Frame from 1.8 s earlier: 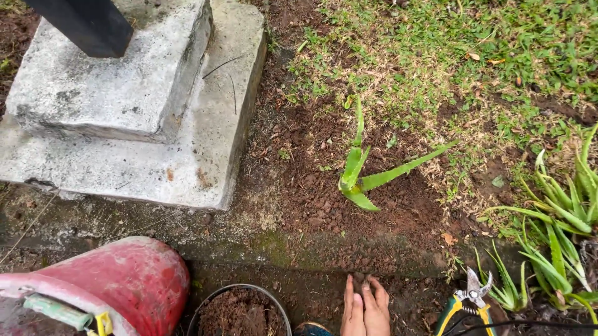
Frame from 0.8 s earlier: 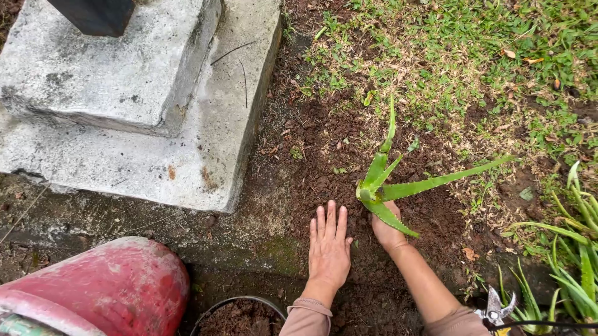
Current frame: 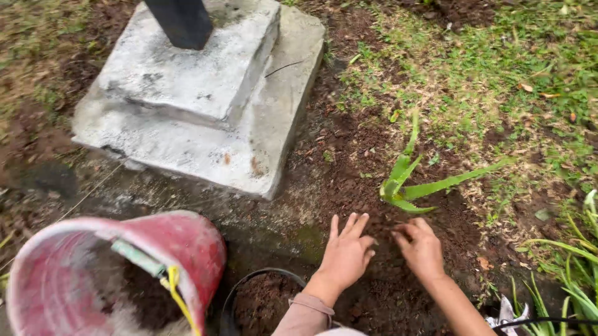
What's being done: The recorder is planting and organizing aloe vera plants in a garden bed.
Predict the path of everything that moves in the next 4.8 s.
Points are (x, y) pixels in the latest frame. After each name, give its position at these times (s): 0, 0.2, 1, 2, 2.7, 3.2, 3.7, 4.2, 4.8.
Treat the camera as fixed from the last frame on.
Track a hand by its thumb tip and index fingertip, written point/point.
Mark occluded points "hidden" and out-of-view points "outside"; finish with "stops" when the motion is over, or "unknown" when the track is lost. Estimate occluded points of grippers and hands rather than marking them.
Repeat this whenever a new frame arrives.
pink bucket with yellow handle: (117, 275) (117, 275) (180, 269) (183, 236) (212, 204) (263, 223) (251, 224) (251, 232) (248, 237)
small hand hoe with wooden handle: outside outside outside outside outside (432, 332) (377, 272) (303, 192) (282, 191)
left hand: (369, 247)/(367, 238) (306, 193)/(295, 192) (49, 316)/(44, 310) (99, 216)/(82, 199) (126, 207)/(105, 187) (172, 210)/(160, 200) (156, 217)/(141, 205) stops
right hand: (395, 233)/(395, 225) (378, 222)/(387, 221) (239, 253)/(234, 223) outside outside unknown

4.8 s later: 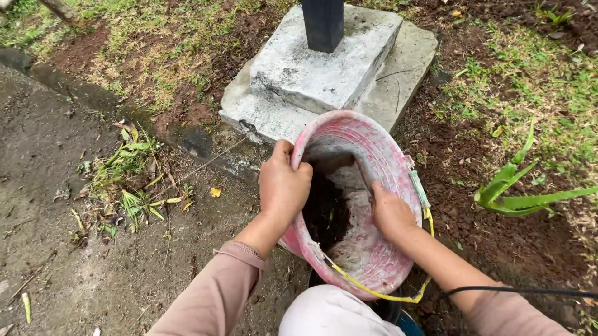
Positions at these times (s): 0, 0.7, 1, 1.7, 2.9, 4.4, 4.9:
small hand hoe with wooden handle: (368, 185) (368, 262) (384, 266) (521, 316) (512, 258) (469, 267) (353, 188)
left hand: (301, 160)/(294, 152) (318, 163)/(310, 150) (309, 166)/(301, 152) (302, 168)/(295, 157) (297, 169)/(286, 158) (303, 167)/(296, 156) (304, 169)/(297, 156)
right hand: (379, 206)/(376, 191) (356, 261)/(358, 258) (370, 257)/(371, 257) (495, 295)/(499, 298) (502, 257)/(506, 257) (465, 252)/(444, 250) (360, 207)/(363, 198)

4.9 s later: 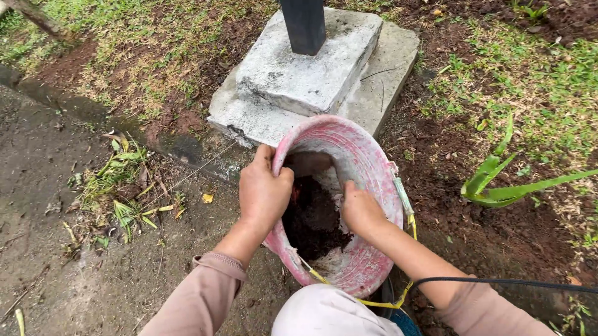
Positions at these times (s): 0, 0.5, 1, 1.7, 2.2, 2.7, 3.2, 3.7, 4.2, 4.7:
small hand hoe with wooden handle: (340, 185) (354, 249) (450, 241) (498, 267) (450, 243) (410, 250) (413, 271) (463, 243) (569, 286) (556, 264)
right hand: (349, 203)/(351, 194) (359, 255)/(358, 251) (451, 247)/(451, 251) (492, 263)/(479, 273) (450, 246)/(442, 244) (389, 245)/(376, 218) (367, 268)/(363, 255) (418, 246)/(417, 248) (571, 296)/(562, 288) (547, 272)/(554, 256)

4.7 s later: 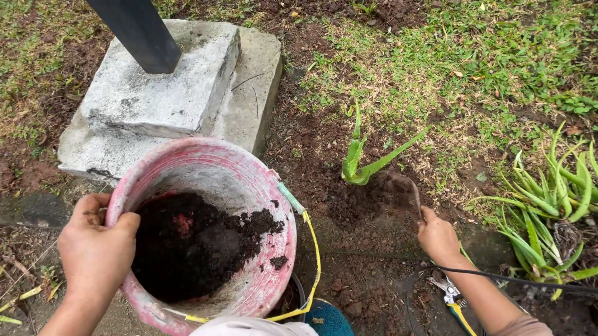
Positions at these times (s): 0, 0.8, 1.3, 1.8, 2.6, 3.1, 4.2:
pink bucket with yellow handle: (203, 233) (178, 238) (173, 241) (172, 232) (167, 233) (171, 234) (172, 233)
small hand hoe with wooden handle: (420, 217) (465, 243) stops
left hand: (132, 217)/(118, 206) (91, 235)/(77, 227) (86, 242)/(71, 233) (86, 237)/(71, 228) (84, 246)/(66, 237) stops
right hand: (419, 224)/(421, 210) (360, 243)/(383, 211) (330, 208)/(329, 198) (326, 204)/(326, 184) (350, 214)/(347, 197) (387, 212)/(389, 197) (323, 214)/(324, 197)

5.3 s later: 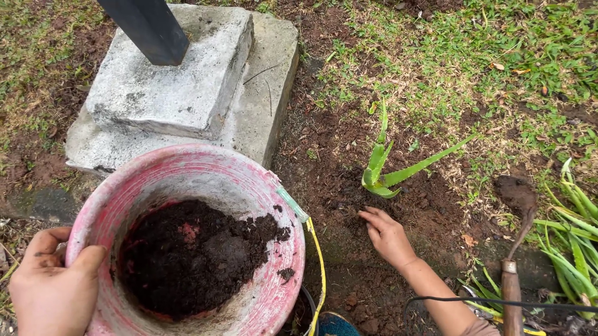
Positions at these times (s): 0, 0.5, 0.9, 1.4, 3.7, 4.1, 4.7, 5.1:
small aloe vera plant with bare roots: (577, 271) (577, 271) (577, 271) (577, 271) (577, 271) (577, 271) (587, 277) (552, 223)
left hand: (98, 247)/(81, 235) (93, 249)/(78, 237) (87, 255)/(67, 247) (90, 258)/(70, 251) unknown
right hand: (369, 225)/(364, 214) (354, 229)/(345, 217) (342, 205)/(338, 191) (397, 189)/(394, 176) outside outside (578, 302)/(578, 295) (557, 255)/(547, 241)

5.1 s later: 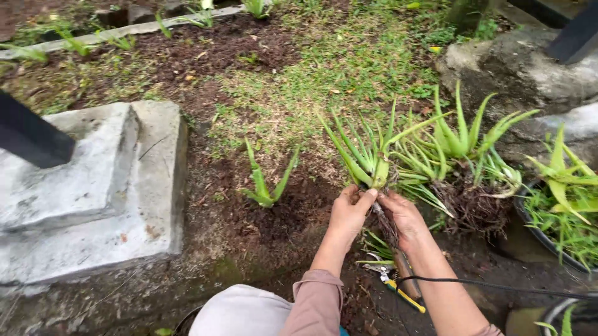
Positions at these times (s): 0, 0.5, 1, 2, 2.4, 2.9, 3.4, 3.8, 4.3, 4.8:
small aloe vera plant with bare roots: (372, 175) (326, 172) (319, 170) (294, 172) (302, 170) (309, 170) (298, 169) (277, 176) (271, 178) (272, 179)
left hand: (372, 193)/(363, 189) (323, 176)/(312, 172) (312, 174)/(309, 169) (297, 175)/(273, 170) (302, 177)/(284, 162) (313, 184)/(297, 167) (304, 180)/(285, 166) (277, 184)/(260, 171) (269, 180)/(253, 170) (277, 185)/(261, 174)
right hand: (382, 195)/(377, 189) (338, 196)/(337, 188) (338, 195)/(337, 191) (320, 199)/(317, 194) (327, 205)/(319, 197) (332, 198)/(330, 194) (330, 183)/(327, 176) (284, 201)/(287, 180) (287, 203)/(293, 191) (301, 189)/(293, 190)

